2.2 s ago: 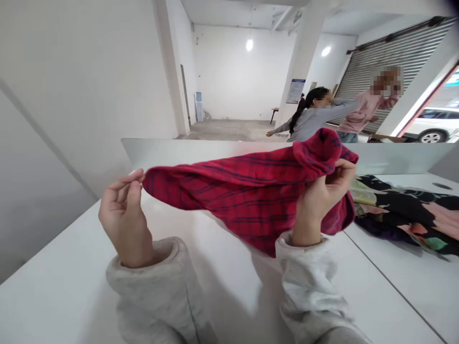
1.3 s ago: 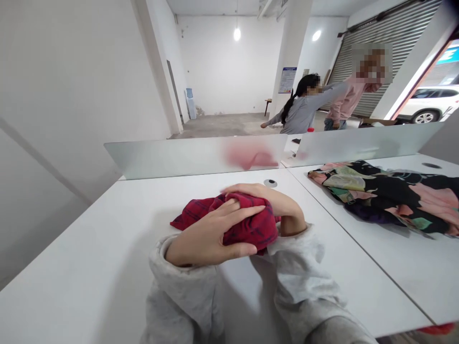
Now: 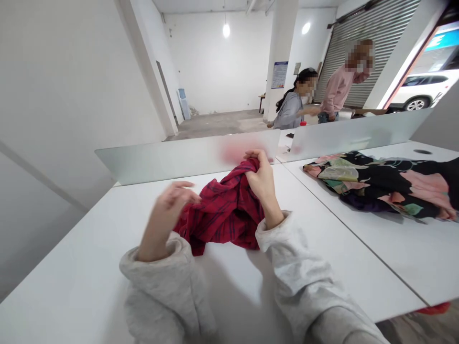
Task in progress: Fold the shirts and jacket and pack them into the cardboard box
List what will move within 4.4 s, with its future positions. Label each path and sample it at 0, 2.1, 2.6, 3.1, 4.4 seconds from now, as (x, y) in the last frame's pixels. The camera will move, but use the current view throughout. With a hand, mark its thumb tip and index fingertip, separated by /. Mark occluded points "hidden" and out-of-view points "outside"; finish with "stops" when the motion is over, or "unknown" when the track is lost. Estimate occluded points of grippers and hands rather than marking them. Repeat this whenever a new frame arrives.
red plaid shirt: (222, 210) (225, 171) (184, 211) (233, 283) (226, 247)

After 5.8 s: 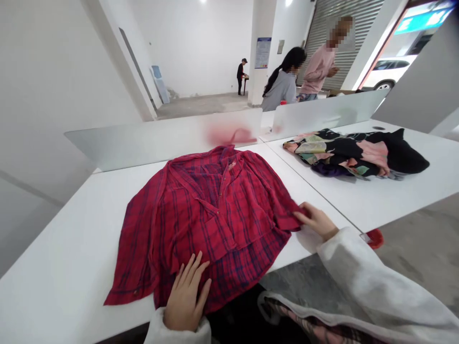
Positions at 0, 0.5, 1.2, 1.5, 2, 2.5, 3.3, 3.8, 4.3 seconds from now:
red plaid shirt: (212, 222) (219, 226) (211, 225) (210, 224) (218, 223) (223, 222) (234, 224) stops
left hand: (204, 283)/(210, 263) (187, 291)/(194, 275) (156, 278)/(159, 271) (140, 279)/(141, 272) (147, 290)/(143, 285) (154, 292)/(161, 280) (170, 318)/(177, 310) (176, 304)/(178, 304) (179, 305)/(180, 305)
right hand: (297, 209)/(301, 212) (294, 228)/(287, 208) (291, 233)/(281, 226) (298, 225)/(293, 222) (303, 229)/(296, 218) (314, 224)/(306, 216) (324, 231)/(316, 223) stops

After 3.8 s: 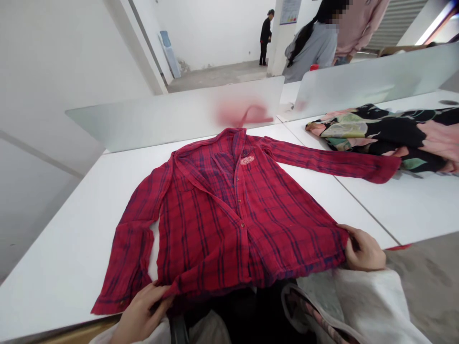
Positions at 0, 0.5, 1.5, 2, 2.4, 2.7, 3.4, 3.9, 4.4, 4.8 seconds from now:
red plaid shirt: (237, 215) (236, 216) (233, 214) (229, 192) (230, 201) (232, 215) (234, 216) (234, 214) (236, 219) (235, 219)
left hand: (171, 296)/(176, 292) (174, 298)/(177, 293) (186, 265)/(191, 244) (193, 212)/(194, 200) (173, 233)/(183, 221) (179, 282)/(184, 258) (236, 256)/(244, 247) (237, 269)/(245, 253) (241, 288)/(252, 272) (239, 298)/(242, 270)
right hand: (343, 235)/(336, 226) (342, 236)/(335, 226) (302, 235)/(280, 222) (282, 195)/(266, 187) (302, 200)/(291, 195) (321, 223)/(302, 212) (272, 248)/(258, 236) (267, 270)/(255, 255) (279, 281)/(258, 262) (270, 281)/(252, 271)

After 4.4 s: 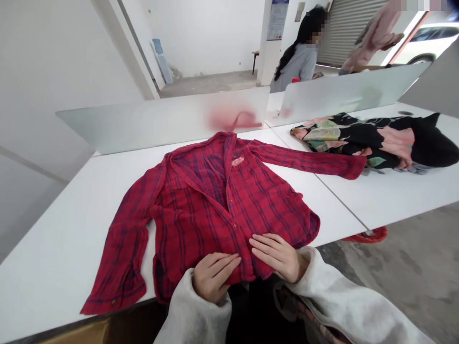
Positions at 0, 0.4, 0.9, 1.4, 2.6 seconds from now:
left hand: (233, 273)/(243, 258) (232, 285)/(234, 259) (163, 274)/(154, 264) (159, 276)/(159, 267) (250, 220)/(252, 204)
right hand: (267, 266)/(249, 251) (260, 268)/(243, 260) (255, 264)/(239, 260) (263, 267)/(246, 256) (310, 220)/(311, 217)

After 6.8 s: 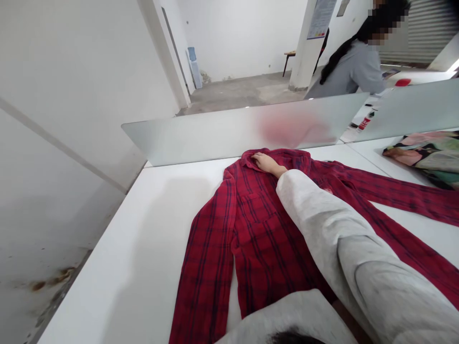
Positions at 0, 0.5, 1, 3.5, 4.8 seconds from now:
red plaid shirt: (290, 234) (311, 255) (325, 262) (318, 267) (317, 265)
right hand: (257, 162)/(250, 159) (279, 220)/(265, 213) (297, 256)/(278, 240) (304, 255)/(285, 237) (302, 256)/(282, 236)

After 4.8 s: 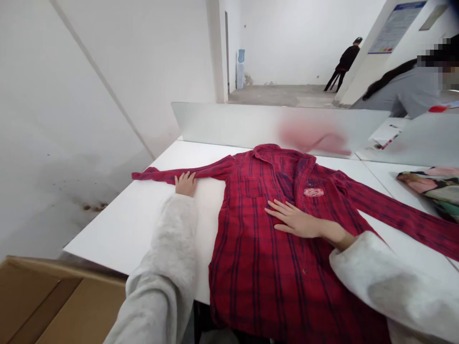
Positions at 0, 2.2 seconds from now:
red plaid shirt: (287, 239) (284, 215)
left hand: (194, 178)/(195, 172) (145, 173)/(146, 176)
right hand: (275, 226)/(265, 209) (215, 174)/(222, 165)

